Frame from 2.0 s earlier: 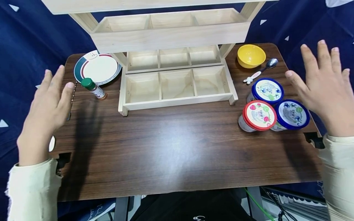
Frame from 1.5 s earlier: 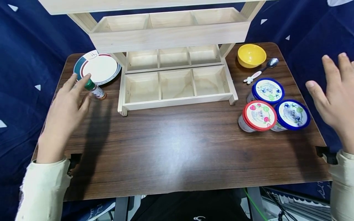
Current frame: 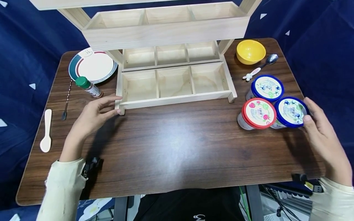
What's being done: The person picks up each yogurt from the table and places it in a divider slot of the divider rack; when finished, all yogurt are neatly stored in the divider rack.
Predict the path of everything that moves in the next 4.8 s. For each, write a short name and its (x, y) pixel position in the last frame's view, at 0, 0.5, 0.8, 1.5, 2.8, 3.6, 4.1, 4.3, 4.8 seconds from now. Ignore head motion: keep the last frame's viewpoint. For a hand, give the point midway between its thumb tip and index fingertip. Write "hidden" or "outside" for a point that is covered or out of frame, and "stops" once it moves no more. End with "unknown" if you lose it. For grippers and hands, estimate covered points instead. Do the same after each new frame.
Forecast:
blue-lidded yogurt tub: (289, 114) (288, 114) (288, 113) (288, 114) (308, 100) (299, 84) (273, 80) (263, 79) (242, 75)
right hand: (303, 107) (293, 111) (293, 110) (295, 109) (323, 96) (312, 78) (284, 72) (273, 71) (249, 67)

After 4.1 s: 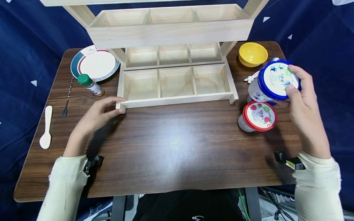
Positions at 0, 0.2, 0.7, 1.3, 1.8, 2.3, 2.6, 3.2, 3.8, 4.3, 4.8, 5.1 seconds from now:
blue-lidded yogurt tub: (275, 82) (266, 81) (245, 77) (223, 78) (203, 75) (188, 76) (178, 76) (158, 74) (140, 77) (136, 79) (133, 82) (134, 85)
right hand: (286, 75) (275, 74) (251, 69) (225, 70) (205, 67) (188, 68) (177, 68) (157, 65) (138, 67) (133, 69) (130, 72) (130, 77)

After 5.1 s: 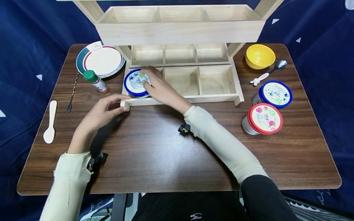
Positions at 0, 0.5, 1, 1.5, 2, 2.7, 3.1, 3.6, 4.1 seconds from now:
right hand: (136, 75) (141, 69) (162, 64) (183, 65) (206, 66) (236, 73) (251, 82) (272, 87) (288, 97)

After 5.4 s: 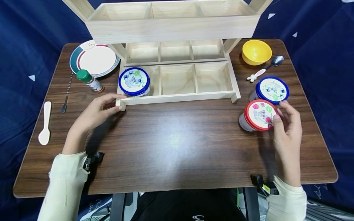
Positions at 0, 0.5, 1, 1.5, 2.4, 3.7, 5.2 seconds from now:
red-lidded yogurt tub: (259, 116) (260, 116) (259, 115) (258, 115) (256, 104) (236, 80) (199, 71)
right hand: (275, 109) (270, 112) (264, 113) (266, 112) (264, 100) (239, 74) (200, 64)

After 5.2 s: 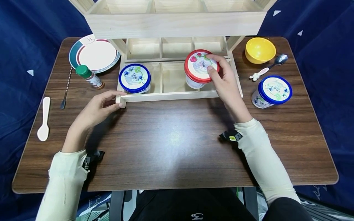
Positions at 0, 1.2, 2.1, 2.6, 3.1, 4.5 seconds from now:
red-lidded yogurt tub: (201, 69) (180, 68) (180, 74) stops
right hand: (203, 61) (180, 60) (180, 63) (193, 62) (202, 62) (246, 62)

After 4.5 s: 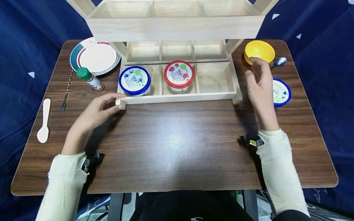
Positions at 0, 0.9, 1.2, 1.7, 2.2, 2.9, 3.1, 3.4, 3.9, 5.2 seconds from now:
blue-lidded yogurt tub: (277, 93) (277, 93) (277, 93) (277, 93) (277, 93) (270, 93) (270, 93) (269, 93) (269, 87) (239, 70)
right hand: (245, 64) (267, 66) (279, 68) (290, 73) (289, 83) (280, 89) (278, 89) (278, 89) (278, 83) (245, 63)

